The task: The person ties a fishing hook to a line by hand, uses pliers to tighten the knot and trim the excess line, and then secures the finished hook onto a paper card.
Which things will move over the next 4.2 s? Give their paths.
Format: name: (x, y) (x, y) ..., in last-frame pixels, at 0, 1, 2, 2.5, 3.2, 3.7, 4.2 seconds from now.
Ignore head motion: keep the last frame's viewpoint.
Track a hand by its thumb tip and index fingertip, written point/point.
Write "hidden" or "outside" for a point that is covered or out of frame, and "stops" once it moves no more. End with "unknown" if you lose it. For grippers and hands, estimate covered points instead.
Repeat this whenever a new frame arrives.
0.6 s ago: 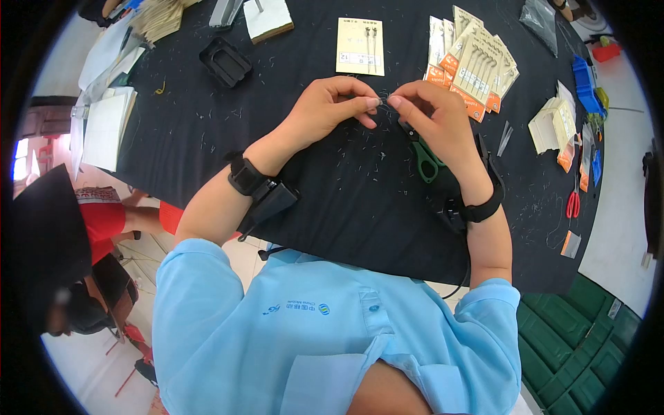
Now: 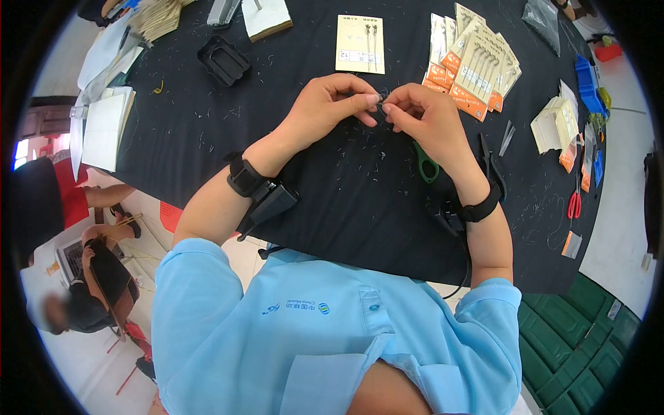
small fishing hook with thin line: (382, 101) (380, 94) (380, 93) (383, 98) (388, 99) (390, 110) (392, 110)
left hand: (372, 100)/(376, 99) (370, 98)/(375, 95) (369, 97)/(377, 96) (373, 97)/(381, 102) (374, 105)/(378, 104) (378, 117)/(380, 110) (378, 114)/(387, 107)
right hand: (388, 107)/(389, 107) (386, 99)/(379, 100) (382, 104)/(378, 103) (396, 101)/(395, 93) (403, 104)/(403, 99) (399, 109)/(400, 108) (399, 108)/(401, 108)

